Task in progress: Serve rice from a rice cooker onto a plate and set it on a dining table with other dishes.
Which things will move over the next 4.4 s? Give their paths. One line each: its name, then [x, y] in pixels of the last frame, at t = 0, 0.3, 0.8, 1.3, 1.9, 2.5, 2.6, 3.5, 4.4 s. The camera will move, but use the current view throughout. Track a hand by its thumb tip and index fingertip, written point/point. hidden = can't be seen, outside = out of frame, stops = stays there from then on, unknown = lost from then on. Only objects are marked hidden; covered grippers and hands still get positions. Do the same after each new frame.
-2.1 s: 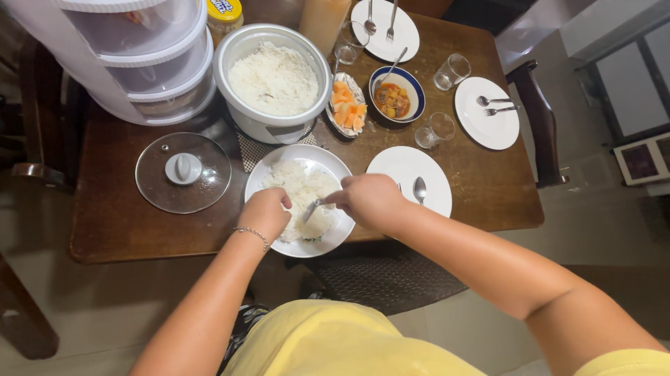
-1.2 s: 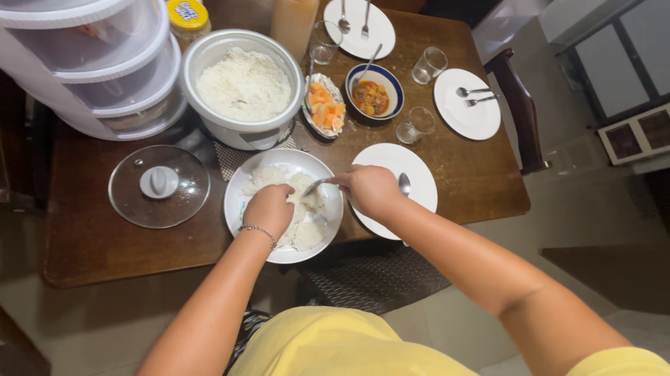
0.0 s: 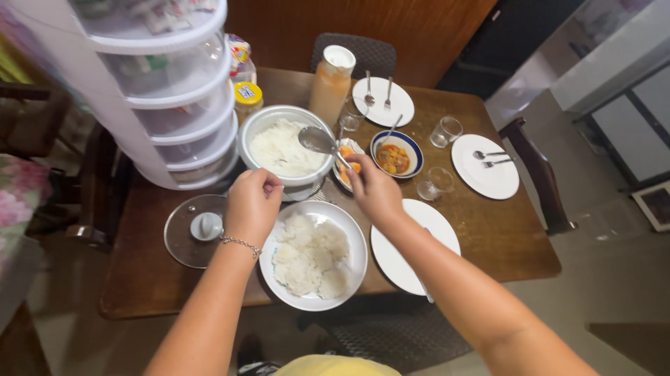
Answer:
metal serving spoon: [333, 149] [311, 156] [281, 199] [321, 209] [338, 228] [347, 227] stops
glass lid with grey knob: [206, 229] [206, 229] [206, 228] [205, 229] [204, 231] [200, 234] [202, 232] [282, 138] [286, 141]
left hand: [280, 187]/[275, 185] [247, 189]/[244, 184] [212, 214]/[209, 205] [211, 222]/[209, 209] [208, 229]/[207, 218] [201, 228]/[203, 220] [203, 226]/[203, 217] [281, 123]/[286, 116] [291, 126]/[296, 119]
right hand: [346, 174]/[347, 163] [321, 175]/[321, 165] [298, 215]/[295, 206] [337, 221]/[334, 213] [350, 236]/[346, 230] [345, 216]/[344, 209] [338, 205]/[335, 199] [325, 124]/[322, 118] [329, 133]/[327, 123]

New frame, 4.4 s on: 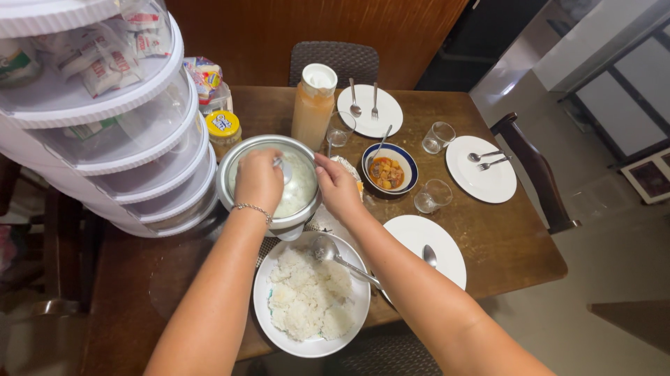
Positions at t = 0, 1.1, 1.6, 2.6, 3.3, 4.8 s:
white plate of rice: [312, 295] [312, 296] [343, 290] [359, 280] stops
glass lid with grey knob: [271, 179] [272, 177] [272, 177] [272, 177] [271, 183] [259, 227]
grey rice cooker: [272, 189] [272, 189] [272, 189] [276, 189] [269, 195] [261, 239]
mesh non-slip mat: [266, 249] [266, 249] [266, 249] [266, 249] [280, 254] [291, 284]
left hand: [274, 167]/[279, 159] [257, 298]/[256, 286] [290, 296]/[288, 285] [221, 210]/[235, 206] [218, 211]/[234, 206] [219, 285]/[225, 269]
right hand: [318, 169]/[315, 156] [372, 261]/[364, 253] [393, 258]/[383, 249] [327, 161]/[321, 155] [309, 165]/[302, 175] [289, 193]/[283, 196]

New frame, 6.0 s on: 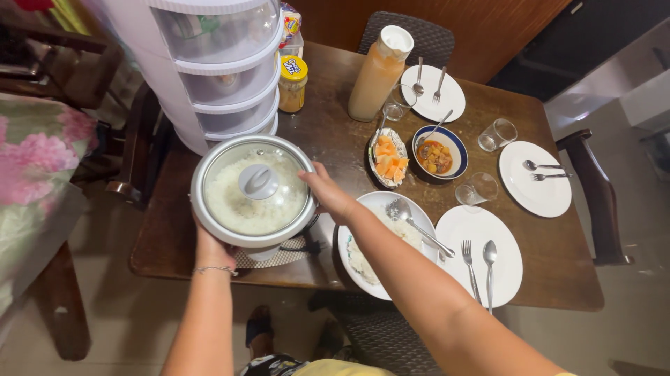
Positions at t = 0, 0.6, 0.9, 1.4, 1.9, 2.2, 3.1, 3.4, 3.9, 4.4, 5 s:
glass lid with grey knob: [255, 186] [223, 193] [224, 193] [201, 197] [203, 197] [203, 197] [201, 194] [201, 191] stops
grey rice cooker: [255, 198] [226, 207] [227, 206] [205, 210] [208, 210] [209, 209] [202, 205] [203, 202] [202, 198] stops
mesh non-slip mat: [270, 257] [241, 267] [241, 267] [229, 270] [230, 269] [230, 269] [235, 263] [233, 263] [230, 260] [233, 256] [266, 166]
left hand: [195, 197]/[223, 191] [162, 198]/[194, 194] [153, 200]/[191, 199] [147, 202]/[170, 196] [135, 200]/[164, 192] [125, 203]/[162, 191] [152, 216]/[172, 205] [154, 209]/[172, 198] [168, 207]/[182, 209] [176, 232]/[154, 255] [256, 255]/[246, 258]
right hand: [300, 173]/[306, 163] [274, 184]/[280, 177] [296, 173]/[289, 179] [271, 180]/[268, 180] [278, 211]/[275, 209] [278, 211]/[275, 212] [273, 211]/[269, 197] [274, 208]/[266, 195] [275, 205]/[271, 193] [276, 208]/[272, 196] [356, 186]/[349, 177]

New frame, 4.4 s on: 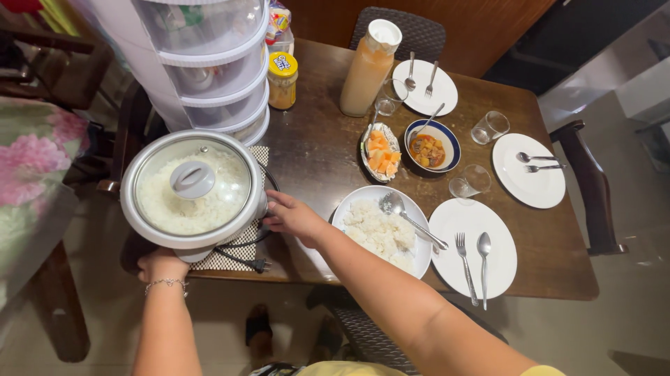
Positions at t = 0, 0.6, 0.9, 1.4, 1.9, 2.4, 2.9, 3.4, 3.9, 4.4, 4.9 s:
mesh non-slip mat: [228, 254] [255, 166] stops
oval dish of cut melon: [381, 153] [381, 153] [381, 153] [383, 153] [380, 158] [361, 156] [332, 151] stops
blue-rimmed bowl of stew: [431, 147] [431, 147] [431, 147] [431, 147] [431, 147] [431, 147] [431, 147] [431, 147] [432, 148] [448, 147] [450, 145]
left hand: [171, 231]/[150, 254] [251, 252]/[241, 255] [320, 210]/[306, 207] [367, 166]/[354, 158] [365, 158]/[361, 146] [351, 156]/[342, 142] [323, 153]/[313, 138] [318, 144]/[309, 132] [325, 138]/[319, 134] stops
right hand: [269, 204]/[265, 193] [348, 181]/[342, 173] [391, 173]/[383, 166] [411, 165]/[407, 161] [398, 172]/[399, 164] [378, 174]/[381, 160] [353, 172]/[356, 156] [418, 162]/[409, 165] [425, 172]/[420, 168] [445, 167]/[437, 164] [417, 184]/[417, 183]

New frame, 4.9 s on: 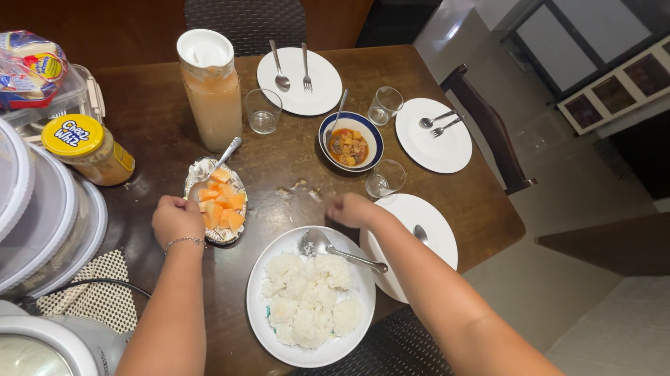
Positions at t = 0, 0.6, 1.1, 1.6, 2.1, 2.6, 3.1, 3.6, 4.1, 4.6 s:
white plate of rice: [311, 296] [303, 266] [287, 205] [280, 184] [280, 181] [283, 182] [283, 182] hidden hidden hidden
oval dish of cut melon: [216, 201] [194, 213] [181, 220] [191, 215] [196, 203] [196, 203] [196, 203] hidden hidden hidden
left hand: [189, 202]/[184, 206] [165, 218]/[159, 223] [147, 230]/[142, 231] [159, 223]/[154, 223] [170, 213]/[145, 212] [246, 232]/[212, 221] [537, 266]/[465, 235] outside/[622, 200] outside outside
right hand: [331, 208]/[331, 204] [337, 223]/[336, 216] [336, 197]/[338, 197] [329, 187]/[329, 190] [335, 186]/[337, 188] [390, 213]/[394, 194] [587, 293]/[579, 251] outside outside outside

